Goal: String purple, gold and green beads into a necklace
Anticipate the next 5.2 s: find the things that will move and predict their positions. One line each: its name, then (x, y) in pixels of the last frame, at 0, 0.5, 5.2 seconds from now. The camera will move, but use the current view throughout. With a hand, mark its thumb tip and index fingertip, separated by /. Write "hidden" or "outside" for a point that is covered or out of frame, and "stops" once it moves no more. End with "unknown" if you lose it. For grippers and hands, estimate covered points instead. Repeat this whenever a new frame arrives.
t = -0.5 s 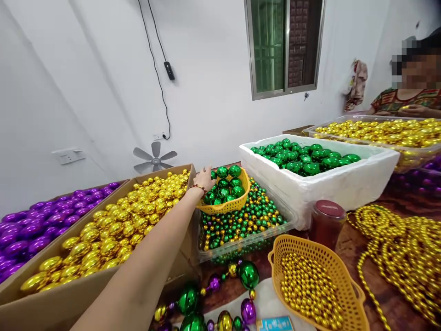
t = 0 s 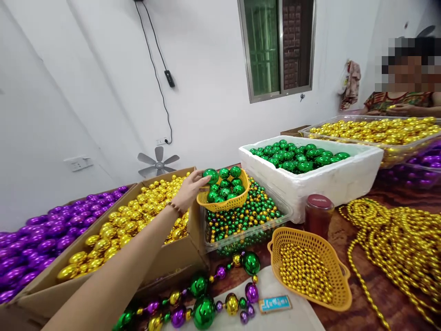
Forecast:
large green bead: (210, 177) outside outside
left hand: (212, 177)/(212, 175) outside outside

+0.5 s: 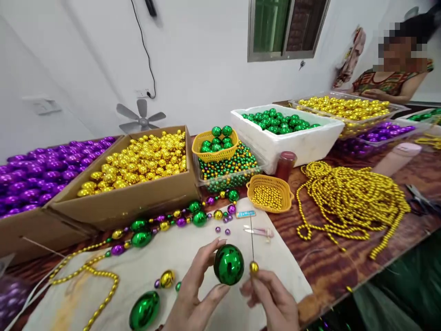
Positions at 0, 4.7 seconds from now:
large green bead: (229, 264) (221, 269)
left hand: (221, 279)/(217, 242) (212, 245)/(218, 242)

